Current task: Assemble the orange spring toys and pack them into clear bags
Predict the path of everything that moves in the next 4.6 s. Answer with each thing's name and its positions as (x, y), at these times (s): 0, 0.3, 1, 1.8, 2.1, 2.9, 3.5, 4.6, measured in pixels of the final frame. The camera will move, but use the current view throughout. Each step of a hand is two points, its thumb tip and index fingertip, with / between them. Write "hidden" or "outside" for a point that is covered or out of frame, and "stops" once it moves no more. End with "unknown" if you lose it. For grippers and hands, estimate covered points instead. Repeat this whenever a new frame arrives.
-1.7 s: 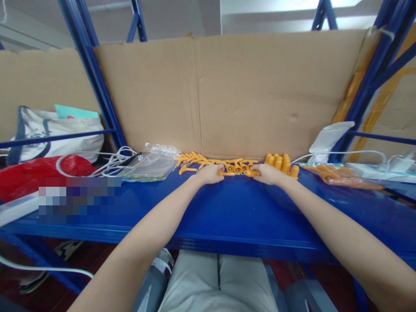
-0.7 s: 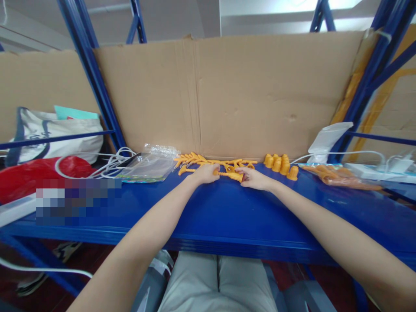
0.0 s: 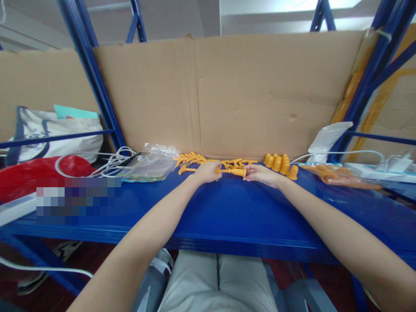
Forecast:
left hand: (218, 174)/(219, 168) (220, 174)/(222, 168) (222, 174)/(223, 168) (226, 174)/(224, 168) stops
right hand: (244, 180)/(239, 169) (244, 176)/(239, 170) (245, 166)/(245, 170) (245, 162)/(247, 177) (245, 161)/(247, 177) (245, 167)/(249, 175) (246, 170)/(246, 170) (246, 169)/(247, 175)

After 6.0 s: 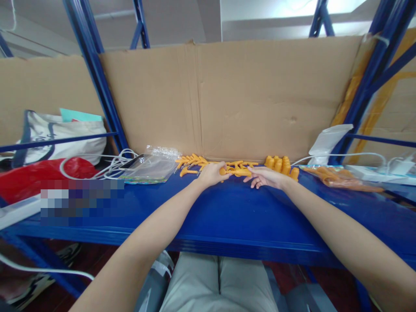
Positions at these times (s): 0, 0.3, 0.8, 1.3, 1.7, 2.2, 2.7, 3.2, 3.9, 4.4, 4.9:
orange plunger with spring: (225, 172) (225, 172) (229, 164) (249, 157) (246, 162) (241, 161) stops
orange toy barrel: (242, 172) (242, 173) (247, 162) (260, 161) (257, 163) (250, 164) stops
orange plunger with spring: (188, 172) (188, 172) (188, 172) (188, 172) (184, 173) (186, 177) hidden hidden hidden (212, 185) (215, 182)
left hand: (229, 174)/(225, 170) (229, 174)/(225, 170) (228, 169)/(227, 157) (202, 175)/(201, 165) (199, 172)/(200, 169) (203, 172)/(205, 169) (200, 171)/(204, 168) (201, 171)/(202, 169) (204, 178)/(206, 174) (224, 176)/(226, 175) (218, 176)/(212, 179)
right hand: (245, 166)/(244, 174) (245, 167)/(243, 173) (251, 158)/(253, 161) (259, 164)/(260, 158) (257, 167)/(257, 160) (250, 169)/(248, 158) (250, 173)/(246, 165) (250, 174)/(246, 165) (251, 174)/(247, 164) (252, 172)/(251, 162) (273, 164)/(275, 157)

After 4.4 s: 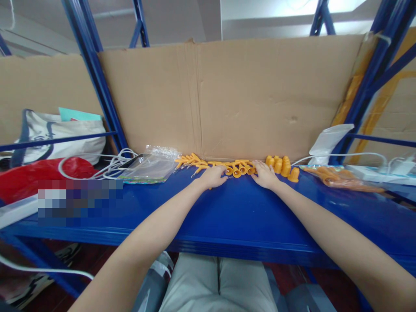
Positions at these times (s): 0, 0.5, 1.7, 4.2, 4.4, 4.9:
orange plunger with spring: (212, 185) (215, 182) (213, 182) (196, 169) stops
clear plastic bag: (151, 165) (151, 165) (151, 165) (154, 163) (155, 162) (152, 153)
left hand: (224, 176)/(226, 175) (218, 176)/(212, 179) (211, 177)/(214, 179) (169, 173)/(164, 170) (162, 173)/(161, 173) (151, 152)/(152, 152)
right hand: (252, 172)/(251, 162) (273, 164)/(275, 157) (274, 166)/(274, 160) (237, 180)/(232, 170) stops

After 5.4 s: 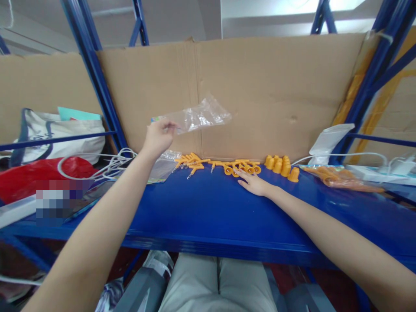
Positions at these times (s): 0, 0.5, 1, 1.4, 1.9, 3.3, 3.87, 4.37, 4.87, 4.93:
clear plastic bag: (192, 118) (213, 180) (211, 180) (212, 177) (215, 175) (213, 174) (212, 178) (213, 180) (207, 179) (207, 179)
assembled orange spring toy: (235, 171) (235, 171) (238, 171) (239, 172) (246, 171) (233, 171) (227, 173) (226, 181) stops
left hand: (175, 131)/(184, 132) (191, 177)/(194, 181) (194, 179)/(198, 180) (196, 179)/(195, 183) (200, 181)/(200, 184) (202, 182)/(203, 182) (213, 172)/(214, 168) (210, 170)/(211, 163) (217, 177)/(216, 169) (220, 178)/(219, 170)
right hand: (237, 180)/(231, 169) (239, 180)/(232, 169) (241, 176)/(236, 171) (241, 177)/(236, 170) (243, 173)/(243, 170) (244, 169)/(245, 165) (235, 175)/(237, 169) (233, 187)/(231, 185) unknown

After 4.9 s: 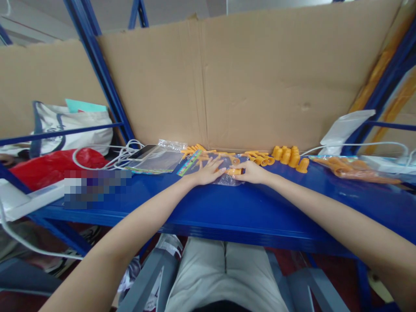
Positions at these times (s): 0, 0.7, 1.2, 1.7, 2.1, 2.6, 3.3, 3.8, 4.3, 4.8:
clear plastic bag: (214, 169) (217, 171) (227, 170) (232, 162) (235, 161) (229, 168) stops
assembled orange spring toy: (232, 172) (233, 172) (231, 165) (230, 158) (225, 161) (223, 170) (219, 172) (216, 174) stops
left hand: (226, 169)/(225, 161) (234, 163)/(237, 164) (249, 163)/(255, 164) (208, 152)/(204, 159) (213, 164)/(212, 169) (209, 168)/(212, 171) (213, 164)/(215, 166) (210, 163)/(211, 163) (210, 167)/(212, 164) (208, 163)/(204, 150)

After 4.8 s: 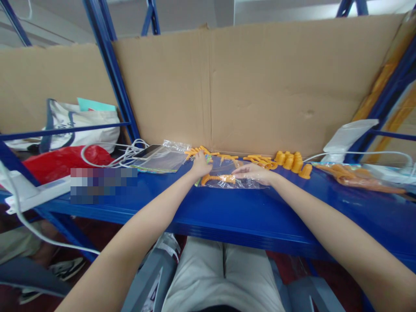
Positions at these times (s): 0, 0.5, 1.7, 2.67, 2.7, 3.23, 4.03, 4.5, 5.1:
clear plastic bag: (231, 173) (231, 175) (233, 174) (233, 174) (233, 174) (233, 174) (236, 176) stops
assembled orange spring toy: (262, 162) (262, 162) (260, 162) (252, 165) (251, 165) (245, 167) (232, 169) stops
left hand: (211, 164)/(208, 152) (228, 167)/(225, 155) (228, 167)/(224, 159) (228, 167)/(224, 159) (228, 167)/(224, 159) (229, 167)/(225, 159) (224, 155)/(223, 152) unknown
right hand: (233, 177)/(230, 175) (232, 179)/(229, 178) (259, 166)/(261, 163) unknown

